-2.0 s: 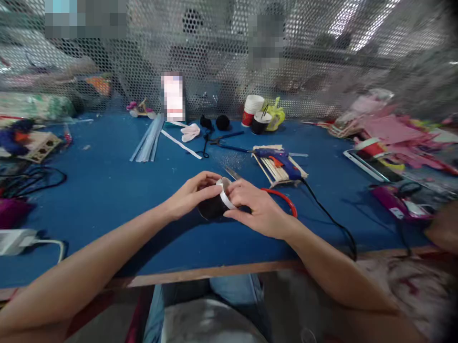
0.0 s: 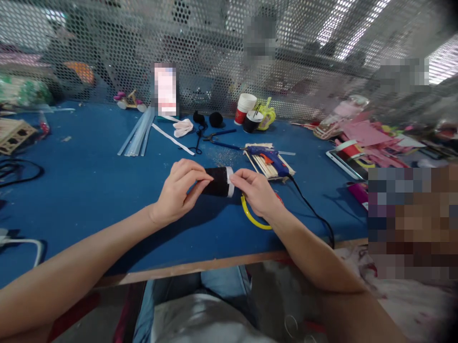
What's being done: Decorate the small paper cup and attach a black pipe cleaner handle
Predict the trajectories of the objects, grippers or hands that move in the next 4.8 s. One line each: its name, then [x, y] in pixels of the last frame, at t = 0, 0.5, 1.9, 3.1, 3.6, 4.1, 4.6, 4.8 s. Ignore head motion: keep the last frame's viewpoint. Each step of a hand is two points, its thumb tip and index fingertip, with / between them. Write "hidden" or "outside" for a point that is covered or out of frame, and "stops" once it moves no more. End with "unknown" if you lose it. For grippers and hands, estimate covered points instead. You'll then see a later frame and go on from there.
black paper cup with white ribbon trim: [218, 182] [219, 174] [222, 177] [218, 179] [218, 178] [218, 179] [221, 170] [226, 168]
left hand: [208, 184]/[212, 178] [211, 191]/[204, 198] [215, 191]/[213, 166] [224, 199]/[211, 175] [224, 198]/[209, 172] [224, 198]/[209, 174] [222, 185]/[214, 171] [226, 184]/[222, 168]
right hand: [230, 176]/[233, 184] [236, 168]/[237, 175] [236, 172]/[236, 179] [234, 183]/[234, 184] [236, 177]/[232, 181] [235, 178]/[232, 178] [249, 164]/[244, 171] [242, 173]/[244, 172]

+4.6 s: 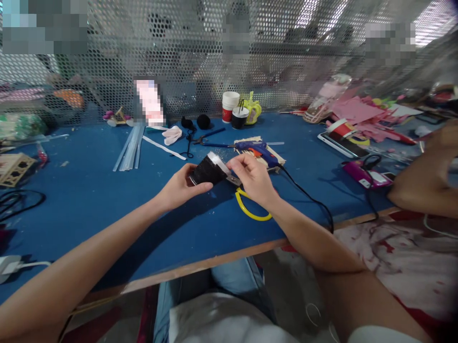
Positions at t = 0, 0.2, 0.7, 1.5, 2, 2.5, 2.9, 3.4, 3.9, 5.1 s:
black paper cup with white ribbon trim: [209, 171] [213, 169] [215, 173] [215, 171] [213, 175] [209, 181] [206, 185] [206, 185] [215, 170] [213, 168]
left hand: [211, 185]/[204, 173] [215, 184]/[211, 169] [214, 170]/[213, 169] [213, 172]/[210, 175] [211, 169]/[207, 172] [213, 171]/[204, 167] [217, 175]/[211, 157] [206, 159]/[213, 163] [217, 193]/[220, 187] [202, 165]/[205, 159]
right hand: [232, 161]/[230, 169] [226, 171]/[229, 169] [218, 181]/[223, 184] [220, 180]/[223, 182] [218, 182]/[221, 185] [218, 189]/[222, 190] [218, 190]/[221, 189] [220, 185]/[221, 187] [228, 167]/[229, 169] [223, 172]/[226, 173]

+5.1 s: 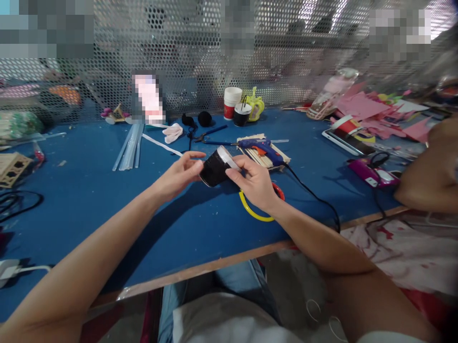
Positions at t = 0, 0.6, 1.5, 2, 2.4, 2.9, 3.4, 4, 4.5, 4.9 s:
black paper cup with white ribbon trim: [217, 168] [210, 170] [211, 173] [209, 175] [209, 173] [210, 175] [210, 178] stops
left hand: [206, 165]/[208, 159] [213, 181]/[209, 160] [223, 190]/[208, 158] [221, 182]/[207, 163] [218, 185]/[206, 161] [218, 186]/[208, 162] [221, 190]/[209, 167] [220, 190]/[208, 175] [222, 192]/[210, 170] [221, 191]/[209, 170]
right hand: [228, 172]/[231, 173] [230, 173]/[228, 170] [225, 174]/[227, 177] [226, 174]/[223, 178] [227, 177]/[226, 173] [226, 179]/[228, 182] [226, 180]/[229, 185] [226, 179]/[229, 183] stops

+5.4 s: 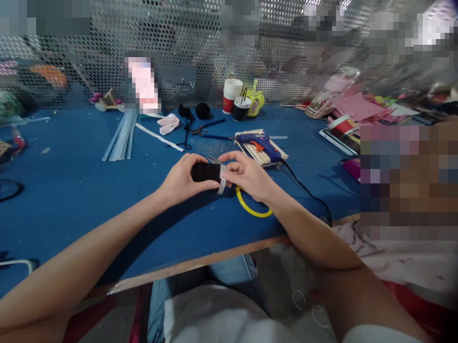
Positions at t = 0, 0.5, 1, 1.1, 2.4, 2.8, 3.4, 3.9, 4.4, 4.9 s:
black paper cup with white ribbon trim: [209, 175] [210, 183] [205, 173] [205, 174] [202, 176] [202, 179] [197, 174] [195, 170] stops
blue hot glue gun: [262, 143] [262, 143] [262, 143] [262, 143] [257, 140] [259, 130] [257, 157] [256, 162] [257, 163] [261, 156]
left hand: [217, 184]/[208, 164] [220, 177]/[216, 170] [216, 178]/[213, 161] [216, 179]/[213, 162] [213, 182]/[208, 167] [210, 198]/[207, 164] [207, 190]/[206, 162] [207, 185]/[203, 156] stops
right hand: [222, 173]/[220, 161] [225, 163]/[217, 161] [218, 184]/[225, 190] [218, 185]/[225, 191] [265, 151]/[268, 151] [261, 150]/[263, 138] [248, 173]/[246, 175] [245, 176]/[252, 182] [246, 176]/[256, 184] [248, 171]/[250, 177]

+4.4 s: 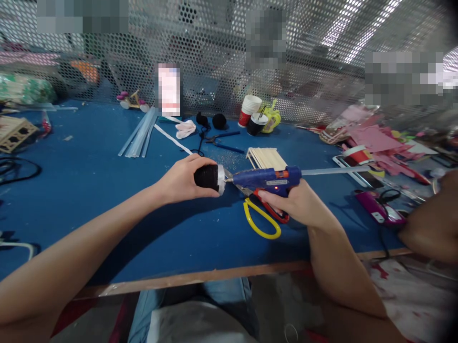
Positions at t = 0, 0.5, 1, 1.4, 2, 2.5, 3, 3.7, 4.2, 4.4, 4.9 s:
black paper cup with white ribbon trim: [209, 178] [209, 179] [210, 181] [210, 181] [211, 182] [213, 185] [213, 185] [211, 179] [211, 178] [213, 180] [215, 186]
blue hot glue gun: [271, 181] [277, 176] [268, 178] [268, 179] [271, 179] [271, 177] [272, 173] [266, 178] [270, 176] [273, 170] [285, 159]
left hand: [219, 197]/[218, 166] [219, 195]/[217, 168] [219, 199]/[221, 170] [219, 199]/[221, 170] [219, 200]/[221, 171] [217, 197]/[223, 175] [221, 196]/[223, 175] [221, 190]/[216, 171] [222, 193]/[218, 167] [223, 196]/[221, 167] [210, 169]/[224, 179]
right hand: [260, 193]/[269, 203] [263, 189]/[263, 195] [258, 190]/[259, 198] [259, 193]/[259, 199] [259, 193]/[257, 198] [263, 193]/[259, 197] [260, 188]/[256, 191] [257, 193]/[256, 198] [260, 190]/[258, 195] [261, 185]/[258, 192] [271, 170]/[272, 176]

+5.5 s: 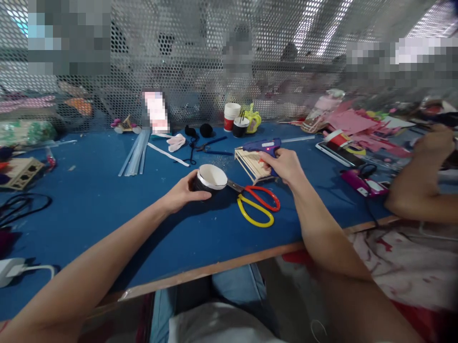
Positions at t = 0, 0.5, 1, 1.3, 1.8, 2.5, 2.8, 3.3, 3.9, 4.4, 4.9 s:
black paper cup with white ribbon trim: [209, 181] [203, 179] [198, 174] [197, 174] [197, 173] [197, 172] [198, 173] [201, 174] [207, 180] [207, 179] [202, 176]
blue hot glue gun: [266, 149] [256, 148] [250, 165] [246, 168] [246, 167] [244, 170] [250, 165] [253, 164] [249, 167] [249, 164] [253, 162]
left hand: [211, 194]/[210, 173] [213, 190]/[201, 167] [210, 186]/[198, 165] [210, 184]/[199, 165] [209, 182]/[197, 164] [209, 181]/[198, 163] [208, 180]/[200, 164] [211, 187]/[201, 163] [214, 195]/[206, 166] [214, 195]/[206, 166] [210, 187]/[206, 169]
right hand: [259, 153]/[266, 161] [249, 157]/[250, 163] [239, 175]/[238, 180] [235, 178]/[238, 188] [235, 179]/[237, 188] [233, 181]/[235, 189] [238, 175]/[238, 181] [241, 177]/[239, 181] [242, 176]/[243, 183] [243, 174]/[242, 183] [245, 172]/[242, 179]

